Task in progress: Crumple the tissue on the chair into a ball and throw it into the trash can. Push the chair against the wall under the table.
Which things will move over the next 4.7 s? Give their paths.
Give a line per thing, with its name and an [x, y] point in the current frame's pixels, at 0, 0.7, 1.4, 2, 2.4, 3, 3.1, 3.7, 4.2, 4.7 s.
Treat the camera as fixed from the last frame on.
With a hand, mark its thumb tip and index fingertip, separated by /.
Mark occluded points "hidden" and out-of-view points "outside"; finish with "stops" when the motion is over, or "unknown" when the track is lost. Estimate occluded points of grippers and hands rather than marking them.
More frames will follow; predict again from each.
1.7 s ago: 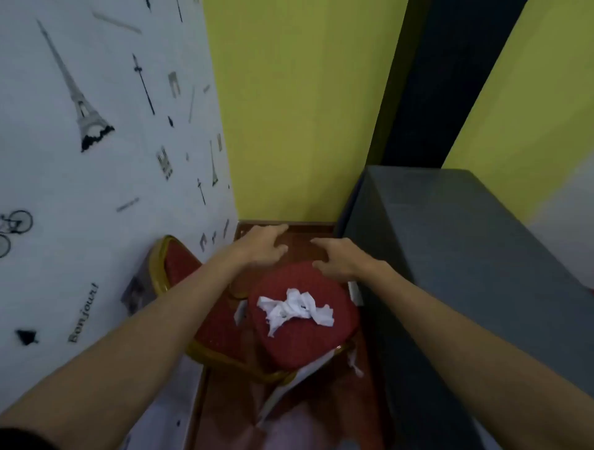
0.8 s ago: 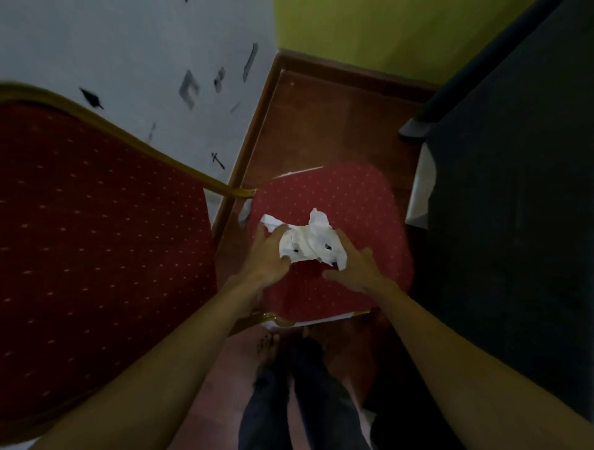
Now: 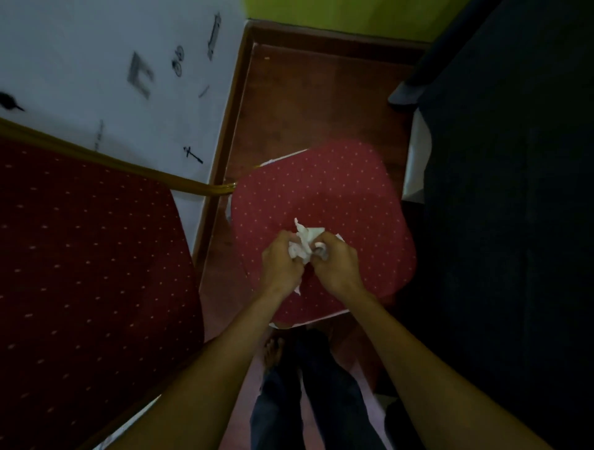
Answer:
white tissue: [307, 244] outside outside outside outside outside outside hidden hidden hidden
left hand: [300, 253]/[301, 240] outside outside outside outside outside outside outside outside outside
right hand: [319, 256]/[309, 251] outside/[379, 426] outside outside outside outside outside outside outside outside

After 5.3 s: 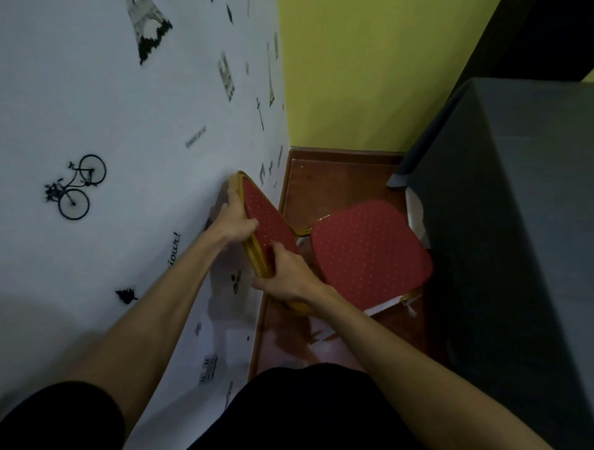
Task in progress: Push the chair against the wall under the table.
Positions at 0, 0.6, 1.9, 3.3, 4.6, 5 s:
red chair with gold frame: [320, 260] [355, 251] [395, 249] [463, 229] [457, 213] [457, 213]
left hand: [260, 223]/[229, 182] [315, 217]/[301, 176] [373, 206]/[370, 170] [499, 186]/[482, 151] outside outside
right hand: [249, 281]/[268, 254] [311, 274]/[328, 235] [370, 260]/[383, 221] [479, 243]/[497, 207] outside outside

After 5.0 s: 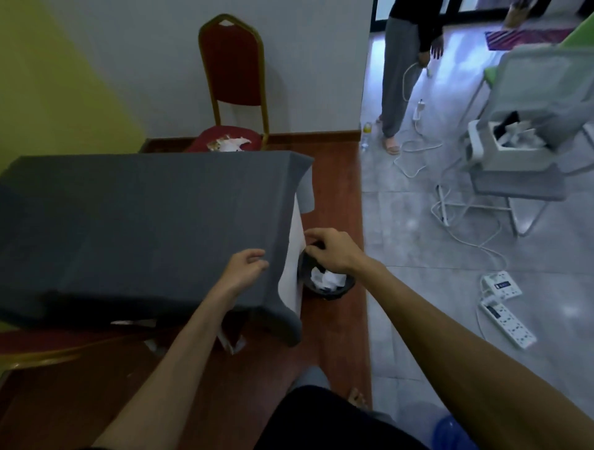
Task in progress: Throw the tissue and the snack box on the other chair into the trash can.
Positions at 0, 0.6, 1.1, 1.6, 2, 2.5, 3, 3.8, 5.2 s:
stained white tissue: [232, 144] [232, 144] [232, 144] [232, 144] [232, 144] [232, 144] [232, 144] [238, 150] [273, 106]
brown Collon snack box: [218, 143] [218, 143] [218, 143] [218, 143] [218, 143] [218, 143] [218, 143] [222, 146] [240, 113]
left hand: [266, 262]/[263, 252] [301, 191]/[298, 188] [306, 172]/[299, 169] [310, 144]/[302, 142] [280, 104]/[273, 105] [253, 82]/[247, 86] [234, 97]/[232, 104] [233, 153]/[233, 151] [273, 110]/[269, 112]
right hand: [308, 248]/[307, 234] [325, 180]/[318, 174] [325, 163]/[313, 159] [318, 128]/[305, 128] [290, 99]/[280, 102] [262, 78]/[252, 83] [236, 94]/[230, 102] [228, 144]/[224, 142] [251, 104]/[237, 110]

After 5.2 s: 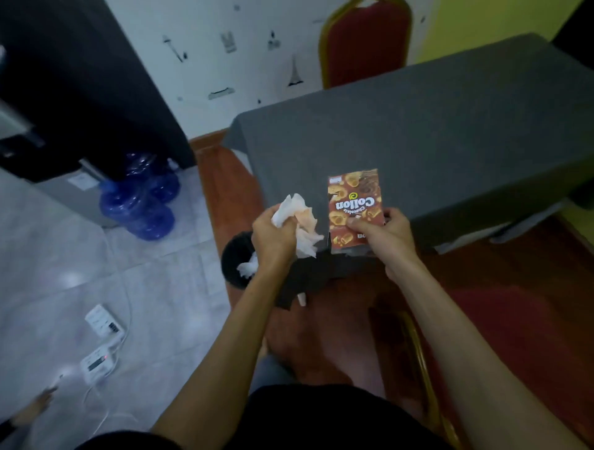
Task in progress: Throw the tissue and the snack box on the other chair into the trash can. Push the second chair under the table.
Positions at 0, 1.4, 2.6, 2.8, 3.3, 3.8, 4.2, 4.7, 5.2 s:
stained white tissue: [298, 225] [244, 252] [254, 292] [258, 310] hidden hidden hidden hidden hidden
brown Collon snack box: [356, 211] [255, 252] hidden hidden hidden hidden hidden hidden hidden
red chair with gold frame: [510, 357] [510, 357] [510, 357] [510, 357] [510, 357] outside outside outside outside
left hand: [294, 217]/[295, 208] [241, 259]/[241, 249] [347, 264]/[367, 243] [456, 348]/[481, 320] outside outside outside outside outside
right hand: [344, 222]/[365, 213] [247, 255]/[257, 252] [376, 275]/[389, 261] [493, 376]/[506, 357] outside outside outside outside outside

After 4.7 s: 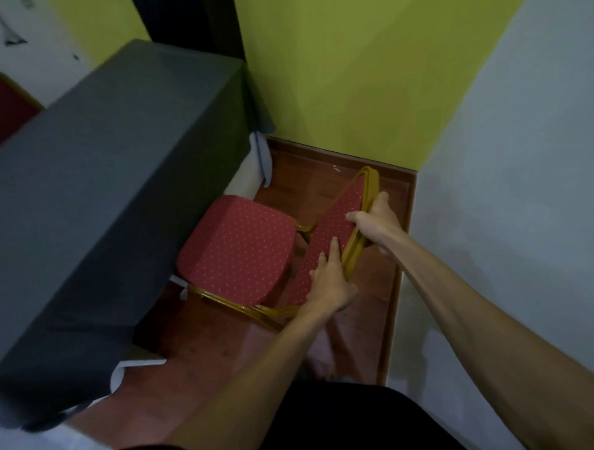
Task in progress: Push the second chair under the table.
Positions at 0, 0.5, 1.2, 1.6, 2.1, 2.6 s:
red chair with gold frame: [283, 255] [250, 237] [209, 204] [201, 193] [193, 182] [159, 201]
left hand: [351, 289]/[333, 235] [281, 261]/[277, 211] [210, 225]/[214, 176] [188, 218]/[195, 172] [192, 217]/[191, 177] [38, 100]/[36, 63]
right hand: [347, 213]/[368, 203] [280, 189]/[306, 175] [220, 155]/[247, 148] [202, 151]/[226, 144] [193, 149]/[222, 145] [91, 89]/[82, 63]

